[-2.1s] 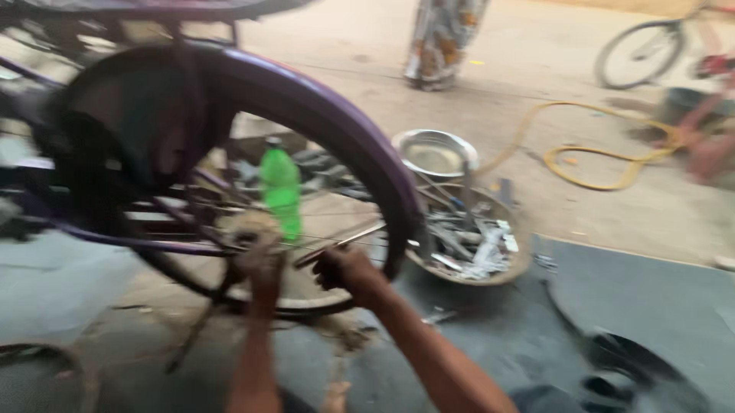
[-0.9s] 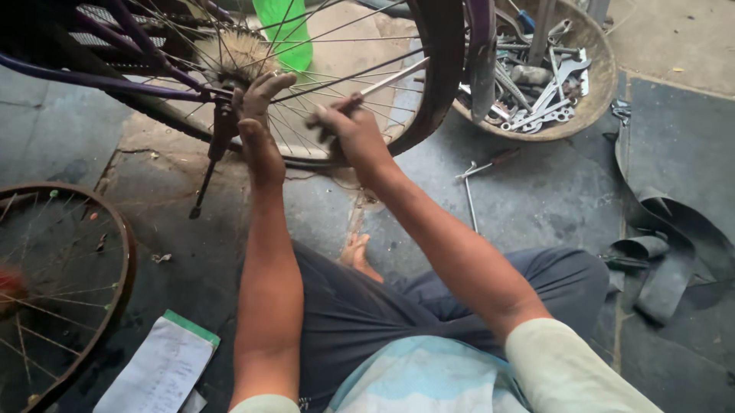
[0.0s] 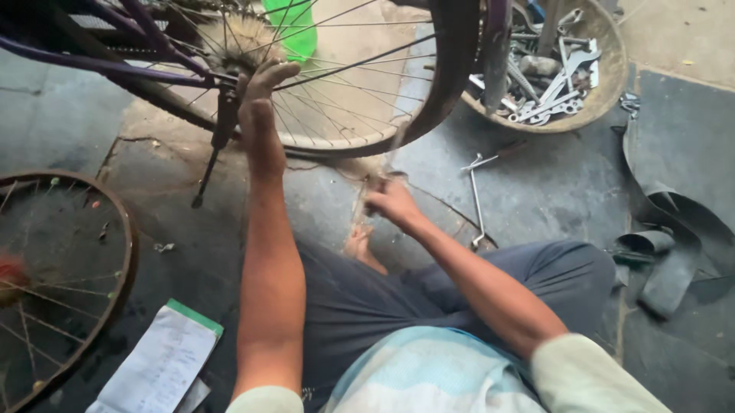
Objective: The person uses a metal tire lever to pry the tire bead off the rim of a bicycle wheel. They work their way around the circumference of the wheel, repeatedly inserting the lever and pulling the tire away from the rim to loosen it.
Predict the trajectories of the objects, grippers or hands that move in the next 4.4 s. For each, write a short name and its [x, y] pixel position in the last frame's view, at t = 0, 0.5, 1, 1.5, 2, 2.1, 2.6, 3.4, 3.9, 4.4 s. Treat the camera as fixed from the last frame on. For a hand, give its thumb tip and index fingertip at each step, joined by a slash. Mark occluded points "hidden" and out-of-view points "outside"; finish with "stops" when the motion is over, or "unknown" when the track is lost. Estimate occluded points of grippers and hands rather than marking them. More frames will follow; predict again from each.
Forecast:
metal tire lever: [389, 161] [452, 163] [453, 154] [377, 110] [475, 162] [468, 162] [468, 146] [463, 142] [356, 139] [404, 187]
bicycle wheel with black tire: [264, 52] [272, 64] [255, 31] [260, 30] [278, 51] [299, 87] [324, 101] [312, 91] [295, 89] [261, 52]
left hand: [258, 106]/[292, 68] [383, 137]/[369, 128] [425, 122]/[417, 109] [411, 126]/[400, 120] [413, 119]/[407, 109] [420, 124]/[410, 122] [428, 126]/[417, 118] [423, 118]/[410, 119] [413, 132]/[399, 110] [401, 144]/[393, 121]
right hand: [366, 195]/[369, 197] [454, 187]/[447, 191] [455, 169]/[451, 161] [404, 133]/[392, 116] [482, 179]/[474, 164] [482, 180]/[473, 166] [485, 164]/[474, 148] [473, 158]/[462, 145] [333, 125]/[327, 131] [407, 199]/[403, 200]

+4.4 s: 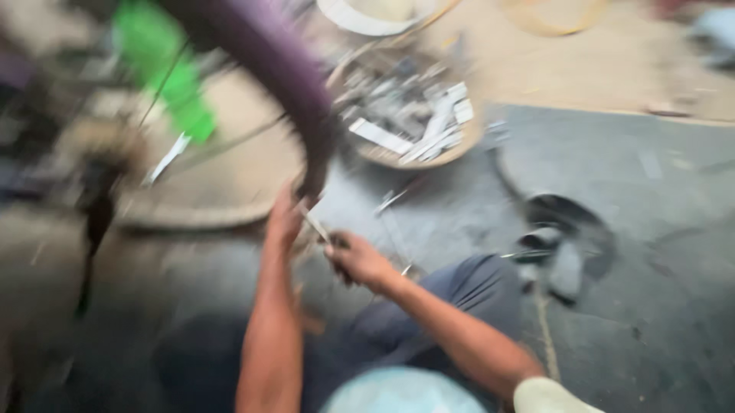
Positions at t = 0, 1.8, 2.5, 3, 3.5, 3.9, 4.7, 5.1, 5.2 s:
metal tire lever: [325, 237] hidden [432, 215] [363, 217] [355, 221] [332, 209] [614, 164] outside outside
bicycle wheel with black tire: [149, 138] [176, 155] [160, 143] [132, 130] [155, 143] [137, 141] [249, 184] [246, 179] [224, 170]
left hand: [315, 197]/[304, 178] [305, 201]/[303, 188] [284, 195]/[283, 186] [282, 200]/[273, 195] [302, 201]/[297, 186] [307, 200]/[307, 190] [297, 200]/[288, 189] [297, 208]/[294, 198] [298, 205]/[290, 201]

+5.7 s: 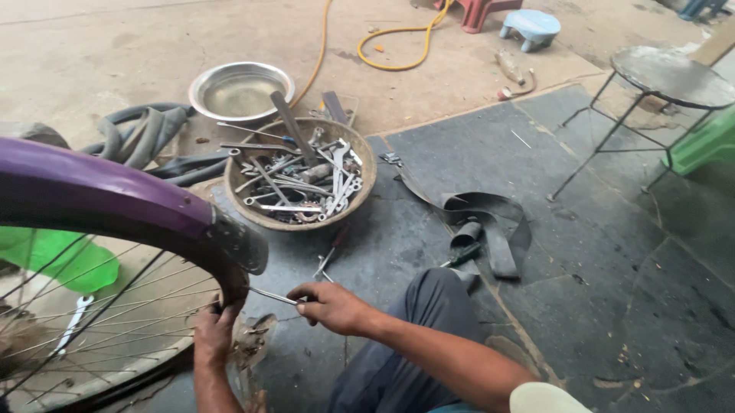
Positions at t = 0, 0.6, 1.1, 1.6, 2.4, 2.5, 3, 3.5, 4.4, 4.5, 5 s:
metal tire lever: [289, 302] [245, 306] [278, 311] [283, 298] [272, 288] [276, 299] [284, 296] [290, 294] [242, 321] [203, 328] [360, 308]
bicycle wheel with black tire: [75, 315] [30, 322] [32, 324] [100, 300] [19, 325] [21, 328] [138, 329] [137, 332] [128, 326] [102, 327] [82, 322]
left hand: [238, 300]/[233, 297] [236, 301]/[234, 294] [239, 299]/[236, 292] [242, 297]/[234, 294] [238, 287]/[231, 281] [239, 289]/[230, 278] [255, 290]/[243, 279] [252, 290]/[239, 280] [246, 287]/[226, 284] [236, 303]/[217, 301] [247, 269]/[236, 268]
right hand: [307, 305]/[297, 294] [260, 314]/[251, 304] [288, 318]/[279, 308] [292, 306]/[282, 299] [281, 292]/[268, 284] [285, 302]/[272, 292] [299, 303]/[289, 294] [300, 300]/[289, 290] [225, 322]/[224, 285] [194, 328]/[214, 290] [352, 313]/[344, 312]

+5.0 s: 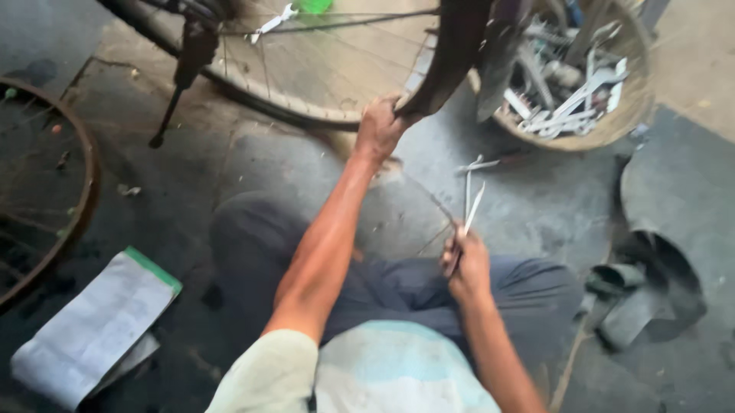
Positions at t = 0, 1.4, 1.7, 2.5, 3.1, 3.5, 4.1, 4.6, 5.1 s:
metal tire lever: [465, 229] [450, 135] [433, 137] [457, 140] [424, 139] [474, 123] [520, 104] [445, 139] [306, 56]
bicycle wheel with black tire: [287, 29] [276, 29] [275, 43] outside outside outside [275, 57] [280, 61] [276, 21]
left hand: [427, 109]/[416, 98] [444, 96]/[435, 75] [440, 95]/[425, 80] [426, 105]/[426, 101] [430, 95]/[419, 88] [436, 93]/[434, 87] [441, 95]/[443, 86] [440, 107]/[435, 81] [405, 135]/[396, 114]
right hand: [456, 227]/[449, 218] [449, 138]/[443, 119] [421, 117]/[427, 100] [464, 159]/[455, 139] [430, 132]/[428, 107] [471, 139]/[465, 125] [533, 131]/[524, 118] [434, 153]/[435, 156] [301, 36]/[292, 45]

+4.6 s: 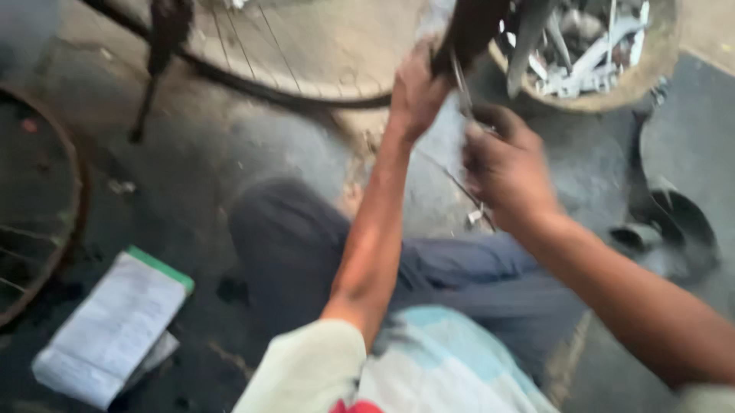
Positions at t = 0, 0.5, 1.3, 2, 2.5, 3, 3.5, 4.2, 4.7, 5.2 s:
metal tire lever: [467, 109] [305, 21] [446, 144] [486, 97] [339, 26] [432, 135] [416, 103] [406, 129] [293, 116] outside
bicycle wheel with black tire: [276, 29] outside [272, 16] [263, 10] [259, 0] outside outside outside outside outside
left hand: [456, 71]/[449, 42] [417, 104]/[405, 82] [424, 83]/[419, 77] [423, 75]/[406, 70] [342, 81]/[341, 82] [393, 87]/[371, 78] [398, 100]/[382, 65] [378, 92]/[374, 68] [395, 96]/[378, 63] [319, 71]/[298, 75]
right hand: [457, 126]/[456, 128] outside/[288, 9] [454, 148]/[446, 132] [496, 102]/[487, 106] [340, 5]/[323, 9] [437, 143]/[427, 133] [422, 112]/[414, 99] [409, 133]/[400, 113] [286, 105]/[278, 112] outside

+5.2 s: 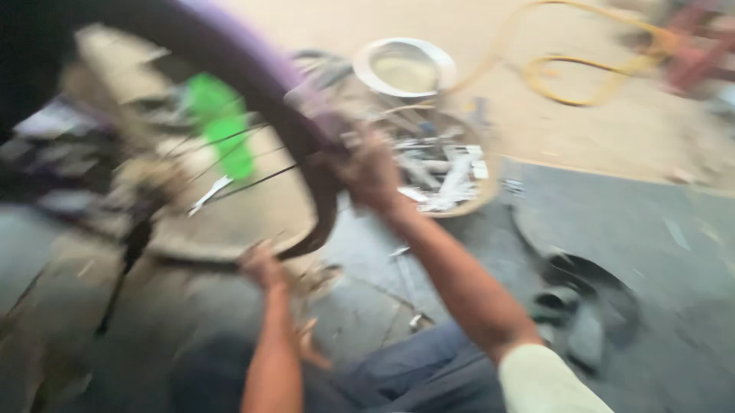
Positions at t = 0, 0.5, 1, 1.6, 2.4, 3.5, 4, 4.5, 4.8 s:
metal tire lever: [350, 138] [342, 124] [351, 183] [360, 240] [287, 238] [357, 255] [362, 243] [227, 236] [304, 208]
bicycle wheel with black tire: [184, 166] [187, 165] [201, 197] [218, 205] [210, 191] [220, 209] [232, 221] [226, 201] [207, 142]
left hand: [258, 241]/[243, 249] [285, 232]/[287, 220] [331, 219]/[308, 212] [341, 225]/[333, 214] [228, 244]/[244, 247] [325, 239]/[307, 231] [328, 236]/[309, 231] [333, 251]/[302, 225] [333, 240]/[303, 224]
right hand: [316, 155]/[339, 110] [316, 144]/[331, 109] [388, 243]/[386, 248] [367, 248]/[360, 242] [281, 236]/[278, 238] [362, 266]/[360, 259] [366, 239]/[357, 245] [212, 231]/[202, 256] [288, 215]/[289, 206]

